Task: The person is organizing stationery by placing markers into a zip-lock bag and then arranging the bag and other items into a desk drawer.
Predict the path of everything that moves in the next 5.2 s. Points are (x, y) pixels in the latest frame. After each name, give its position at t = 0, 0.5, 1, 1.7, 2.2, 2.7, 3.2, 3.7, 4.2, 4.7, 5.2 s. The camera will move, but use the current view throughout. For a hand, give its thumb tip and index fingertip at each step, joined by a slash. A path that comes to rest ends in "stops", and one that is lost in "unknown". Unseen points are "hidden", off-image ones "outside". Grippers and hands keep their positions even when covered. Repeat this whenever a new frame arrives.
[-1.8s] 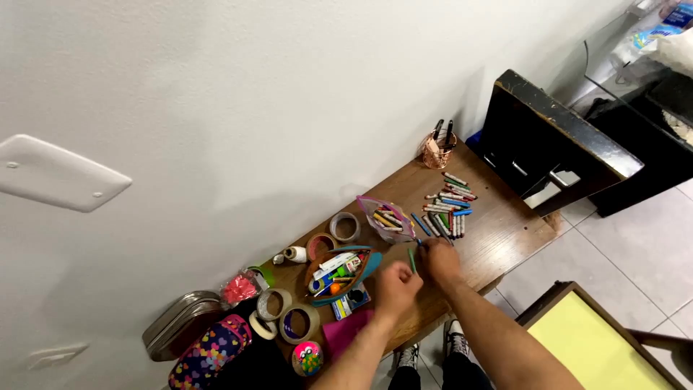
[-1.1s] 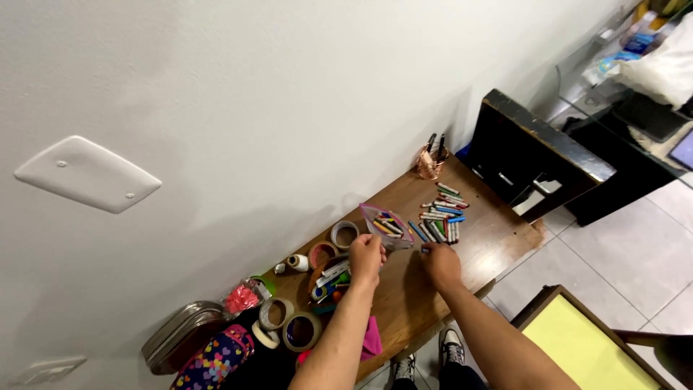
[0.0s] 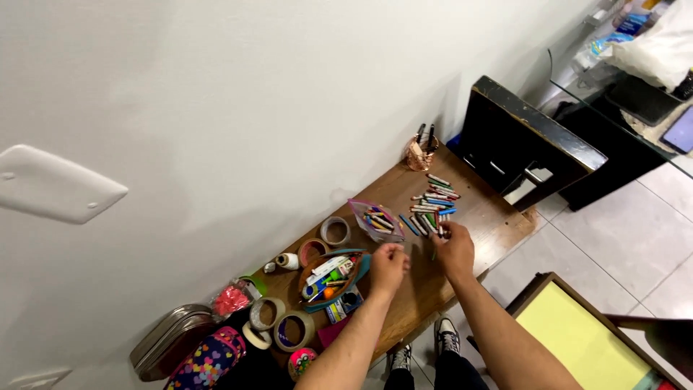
dark gray pen: (418, 225) (434, 235) (433, 242) (427, 221) (401, 217) (385, 222) hidden hidden hidden hidden hidden
blue crayon: (409, 224) (406, 220) (411, 239) (385, 260) (367, 236) (362, 227) (357, 218) (363, 218) (363, 207) hidden hidden
left hand: (400, 251)/(404, 249) (431, 243)/(427, 221) (427, 256)/(424, 255) (393, 262)/(393, 260) (385, 237)/(382, 225) (354, 206)/(350, 204) (366, 211)/(365, 208) (370, 210)/(368, 205) (370, 208)/(368, 209) (414, 210)/(421, 208) (440, 230)/(434, 216)
right hand: (432, 236)/(441, 226) (440, 256)/(446, 247) (445, 257)/(449, 248) (421, 238)/(421, 233) (386, 231)/(386, 226) (410, 227)/(405, 221) (401, 218)/(401, 197) (376, 220)/(377, 207) (392, 221)/(387, 219) (441, 216)/(442, 204) (449, 226)/(450, 217)

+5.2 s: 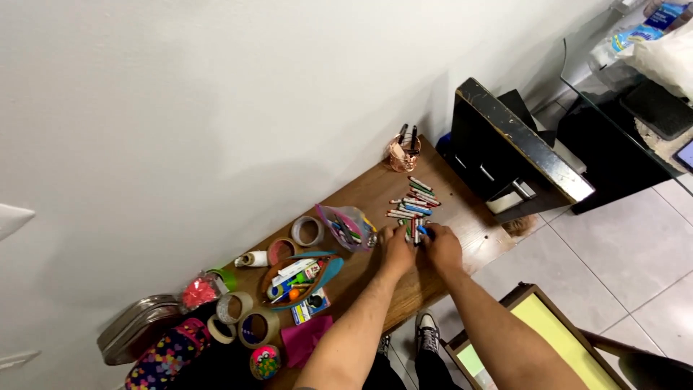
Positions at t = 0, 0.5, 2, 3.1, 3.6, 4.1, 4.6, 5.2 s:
bunch of crayons with a bright blue marker: (416, 231) (417, 228) (356, 219) (352, 222) (351, 217) (366, 212) (354, 224) (355, 222)
left hand: (410, 243)/(407, 226) (415, 235)/(413, 226) (337, 227)/(335, 220) (336, 228)/(336, 223) (345, 238)/(337, 224) (329, 224)/(322, 214) (345, 228)/(342, 221) (351, 228)/(346, 219)
right hand: (423, 236)/(426, 227) (418, 231)/(421, 230) (360, 216)/(353, 216) (346, 223)/(344, 216) (347, 225)/(345, 216) (359, 220)/(355, 212) (348, 230)/(345, 221) (351, 233)/(349, 222)

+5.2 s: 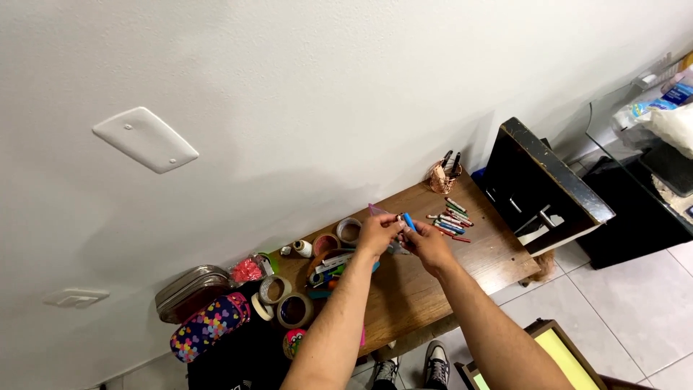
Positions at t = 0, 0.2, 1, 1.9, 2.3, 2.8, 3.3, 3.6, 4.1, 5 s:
clear zip-lock bag with pink seal: (392, 233) (392, 233) (391, 231) (388, 231) (388, 223) (387, 219) (394, 217) stops
red crayon: (461, 239) (461, 239) (461, 239) (461, 239) (461, 239) (464, 240) (466, 240) (461, 245) (452, 253) (406, 209)
short white-wrapped crayon: hidden hidden hidden (433, 240) (433, 240) (433, 240) (433, 240) (433, 240) (431, 250) (381, 205)
left hand: (405, 223)/(400, 218) (392, 217)/(387, 214) (382, 210)/(378, 213) (377, 220)/(378, 218) (367, 221)/(369, 216) (368, 225)/(367, 222) (427, 245)/(429, 234) (438, 250)/(438, 234) (428, 251)/(428, 249) (386, 207)/(388, 199)
right hand: (403, 228)/(401, 221) (405, 227)/(404, 220) (409, 222)/(406, 217) (404, 244)/(403, 238) (409, 225)/(402, 212) (414, 205)/(405, 201) (464, 247)/(469, 239) (463, 256)/(468, 240) (454, 258)/(456, 255) (416, 221)/(417, 215)

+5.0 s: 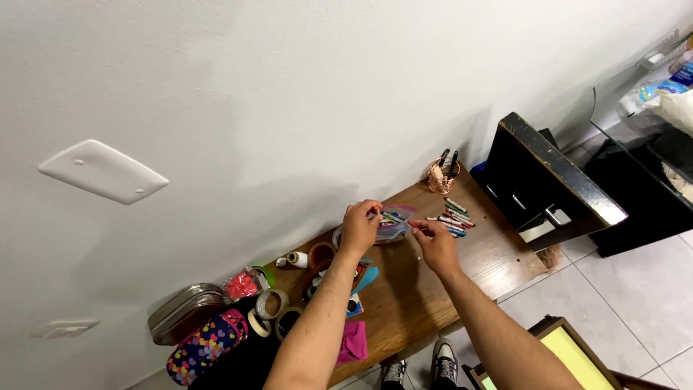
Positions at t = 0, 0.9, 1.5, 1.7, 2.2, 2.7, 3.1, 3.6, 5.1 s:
white crayon with orange-red tip: hidden hidden hidden hidden hidden (424, 252) (404, 237) (375, 214) hidden
cluster of green and white-wrapped crayons: (455, 217) (455, 217) (453, 219) (450, 218) (440, 230) (446, 239) stops
left hand: (380, 218)/(381, 208) (397, 219)/(392, 207) (441, 247)/(440, 219) (444, 242)/(441, 214) (428, 240)/(429, 231) (416, 260)/(416, 257) (382, 241)/(383, 237) (362, 223)/(363, 216) (383, 227)/(372, 215)
right hand: (413, 231)/(413, 223) (427, 236)/(432, 225) (454, 253)/(457, 219) (456, 239)/(460, 206) (446, 243)/(445, 219) (448, 266)/(453, 243) (449, 271)/(451, 265) (441, 261)/(444, 258) (446, 270)/(446, 261)

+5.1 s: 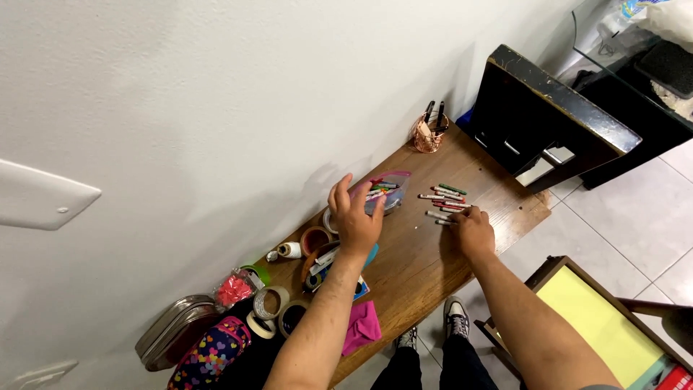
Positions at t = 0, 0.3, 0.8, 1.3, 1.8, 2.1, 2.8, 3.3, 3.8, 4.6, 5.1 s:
white-wrapped crayon: (444, 222) (445, 223) (450, 217) (387, 184) hidden hidden hidden hidden hidden hidden hidden
white-wrapped crayon with dark tip: (436, 214) (436, 214) (436, 214) (436, 214) (439, 214) (418, 192) hidden hidden hidden hidden hidden
white-wrapped crayon: hidden hidden hidden hidden (450, 209) (450, 209) (450, 209) (447, 213) (400, 183) hidden hidden
red crayon: hidden hidden hidden hidden hidden hidden (445, 204) (445, 204) (447, 207) (451, 211) (419, 188)
left hand: (383, 196)/(370, 184) (394, 200)/(384, 187) (403, 205)/(399, 189) (382, 190)/(378, 184) (399, 196)/(400, 188) (416, 196)/(411, 183) (371, 179)/(368, 171) (382, 184)/(380, 175) (393, 187)/(393, 180) (424, 197)/(425, 192) (411, 194)/(412, 186)
right hand: (453, 230)/(451, 221) (457, 229)/(452, 225) (444, 223)/(445, 209) (437, 198)/(445, 187) (448, 226)/(449, 219) (432, 198)/(432, 189) (454, 217)/(456, 205) (456, 220)/(458, 216) (405, 186)/(408, 178) (462, 220)/(462, 216) (427, 189)/(429, 184)

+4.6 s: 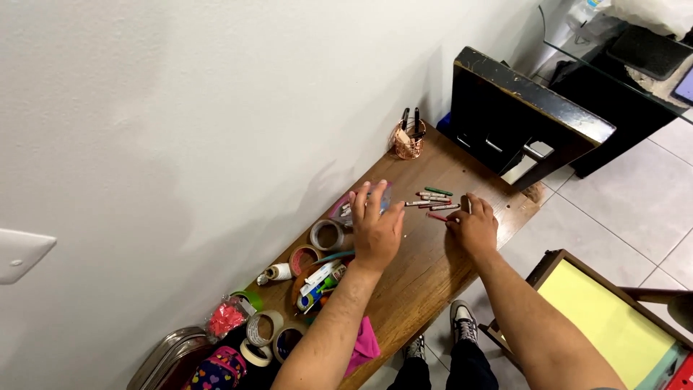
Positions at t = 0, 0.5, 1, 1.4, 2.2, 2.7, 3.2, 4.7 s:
clear zip-lock bag with pink seal: (363, 203) (363, 203) (363, 203) (363, 203) (363, 203) (363, 203) (363, 203) (344, 216)
red crayon: (437, 217) (396, 199) hidden hidden hidden hidden hidden hidden
white-wrapped crayon with dark red tip: (444, 207) (444, 207) (444, 207) (441, 212) (362, 199) hidden hidden hidden
dark red crayon: (427, 206) (427, 206) (427, 206) (427, 206) (428, 208) (429, 209) (381, 198) hidden
left hand: (402, 208)/(402, 203) (389, 207)/(388, 198) (365, 207)/(355, 194) (387, 206)/(381, 195) (362, 209)/(353, 196) (368, 210)/(366, 196) (355, 205)/(353, 197) (332, 224)/(334, 223)
right hand: (449, 225)/(450, 221) (404, 200)/(406, 194) (443, 209)/(448, 199) (451, 226)/(453, 205) (417, 205)/(418, 184) (447, 222)/(445, 209) (399, 193)/(397, 189) (345, 229)/(344, 219)

